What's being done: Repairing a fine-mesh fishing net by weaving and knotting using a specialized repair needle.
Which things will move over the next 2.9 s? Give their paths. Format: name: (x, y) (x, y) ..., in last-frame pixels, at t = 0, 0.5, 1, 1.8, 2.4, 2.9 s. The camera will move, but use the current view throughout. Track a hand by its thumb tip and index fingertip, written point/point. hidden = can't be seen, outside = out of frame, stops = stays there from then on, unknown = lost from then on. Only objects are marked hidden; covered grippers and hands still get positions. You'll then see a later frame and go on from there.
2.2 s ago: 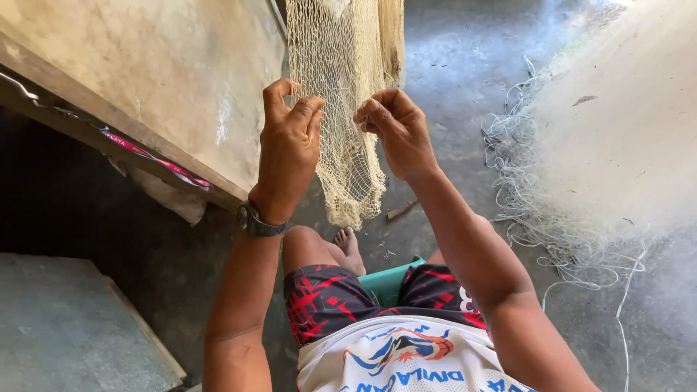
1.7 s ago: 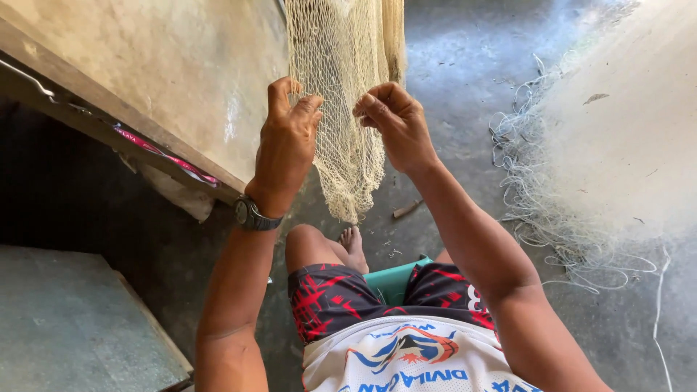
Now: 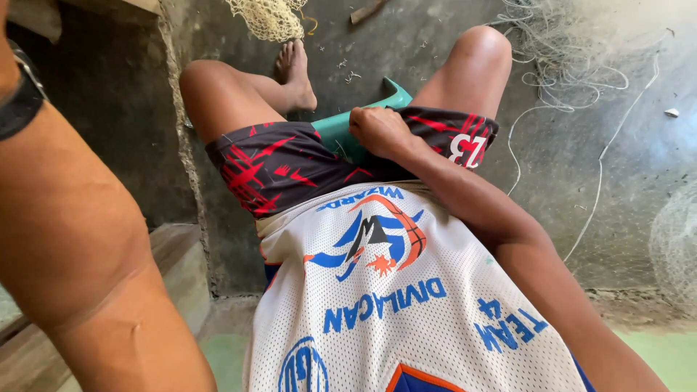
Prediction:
right hand: (351, 130)/(359, 130) (347, 141)/(357, 140) outside outside outside unknown

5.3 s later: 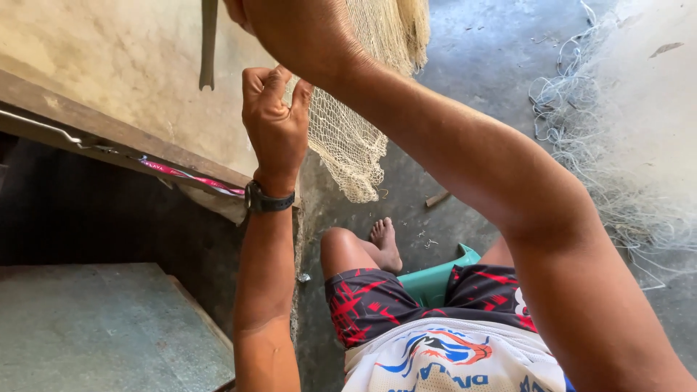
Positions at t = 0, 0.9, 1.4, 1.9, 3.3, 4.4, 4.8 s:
beige fine-mesh fishing net: (348, 131) (366, 116) (358, 112) (355, 110) (376, 58) (392, 69) (384, 62)
slim gray netting needle: (208, 33) (257, 27) (207, 31) hidden hidden hidden hidden
left hand: (305, 80)/(294, 70) (312, 79)/(315, 76) (301, 86)/(301, 86) (311, 92)/(310, 91) (315, 72)/(317, 67) (345, 78)/(340, 71) (320, 72)/(328, 70)
right hand: (288, 14)/(267, 25) outside/(310, 17) (270, 15)/(248, 25) (243, 45)/(227, 48) (331, 368)/(327, 362) unknown

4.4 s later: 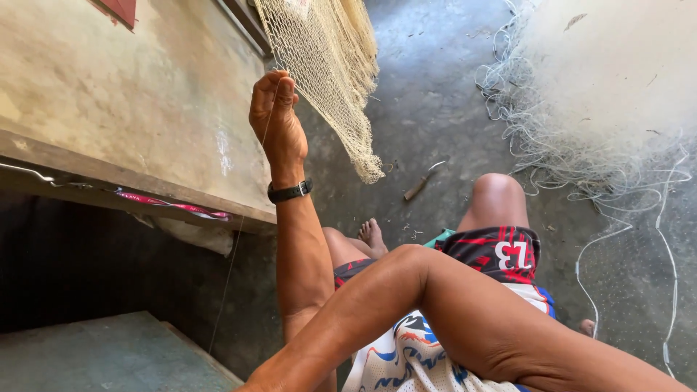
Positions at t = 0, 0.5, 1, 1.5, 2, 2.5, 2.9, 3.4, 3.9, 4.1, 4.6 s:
beige fine-mesh fishing net: (329, 68) (320, 63) (289, 37) (292, 99) (299, 97) (281, 17) (284, 24) (285, 24) (284, 33) (284, 38) (293, 26)
slim gray netting needle: hidden hidden (297, 81) (279, 53) (277, 41) (268, 76) (274, 80) (293, 66) (271, 90) (265, 96) (271, 73)
left hand: (289, 81)/(285, 77) (266, 79)/(273, 77) (233, 88)/(235, 86) (228, 90)/(232, 89) (231, 86)/(236, 84) (238, 96)/(240, 93) (251, 97)/(254, 94) (253, 93)/(253, 90) (243, 101)/(248, 99) (250, 106)/(251, 105) (257, 93)/(256, 94)

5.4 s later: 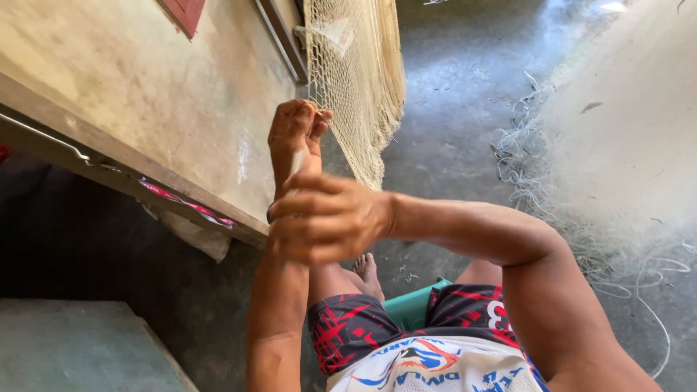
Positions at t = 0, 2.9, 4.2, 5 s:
beige fine-mesh fishing net: (354, 87) (346, 134) (338, 148) (345, 94)
slim gray netting needle: (289, 207) (363, 110) (332, 111) (314, 145)
left hand: (309, 105)/(313, 104) (314, 134)/(307, 131) (282, 129)/(289, 127) (297, 137)/(303, 140)
right hand: (296, 246)/(284, 242) outside/(95, 237) (314, 123)/(318, 111) (318, 170)/(308, 143)

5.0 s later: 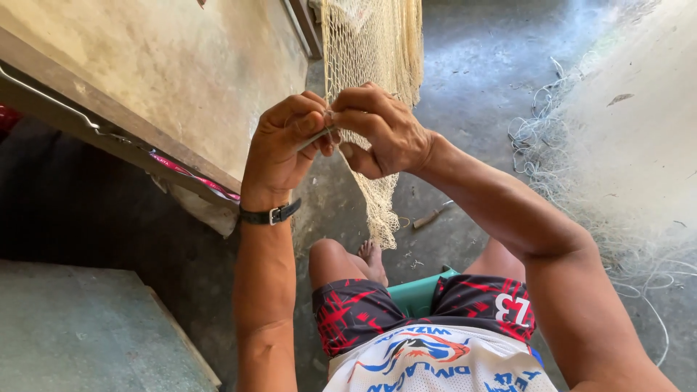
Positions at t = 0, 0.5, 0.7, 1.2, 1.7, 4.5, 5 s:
beige fine-mesh fishing net: (372, 68) (371, 60) (373, 63) (367, 61) (370, 53) (356, 92) (357, 91)
slim gray netting needle: (338, 123) (349, 102) (337, 95) (330, 106) (337, 92) hidden hidden
left hand: (318, 114)/(324, 117) (317, 103)/(321, 109) (317, 99)/(323, 104) (316, 95)/(320, 100) (321, 94)/(324, 99) (321, 123)/(318, 119) (326, 119)/(321, 110)
right hand: (340, 150)/(331, 121) (319, 131)/(316, 128) (314, 133)/(314, 130) (323, 132)/(316, 122) (324, 126)/(316, 119) unknown

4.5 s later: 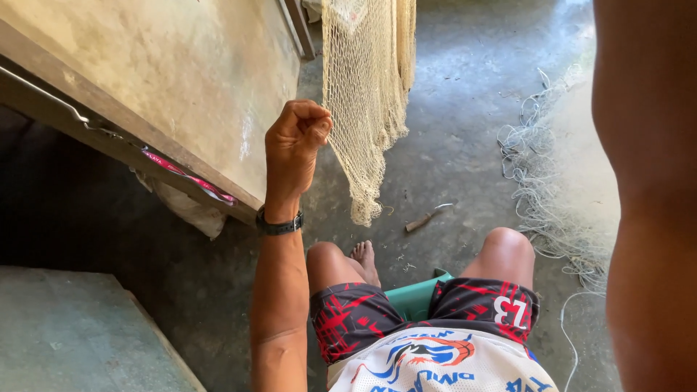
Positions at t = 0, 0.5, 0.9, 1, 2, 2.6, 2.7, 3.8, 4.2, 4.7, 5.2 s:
beige fine-mesh fishing net: (365, 93) (365, 91) (379, 77) (384, 81) (386, 90) (367, 123) (367, 121) (379, 61) (384, 61) (388, 65) (378, 94)
slim gray netting needle: hidden hidden hidden hidden (386, 161) (381, 98) (380, 98) (355, 111) (343, 121) (400, 121) (483, 120)
left hand: (328, 123)/(325, 118) (332, 119)/(327, 109) (327, 111)/(335, 102) (338, 105)/(343, 103) (319, 114)/(337, 113) (316, 111)/(336, 113) (318, 109)/(337, 112) (312, 110)/(333, 112) (319, 117)/(339, 116) (336, 112)/(354, 110) (332, 107)/(351, 106)

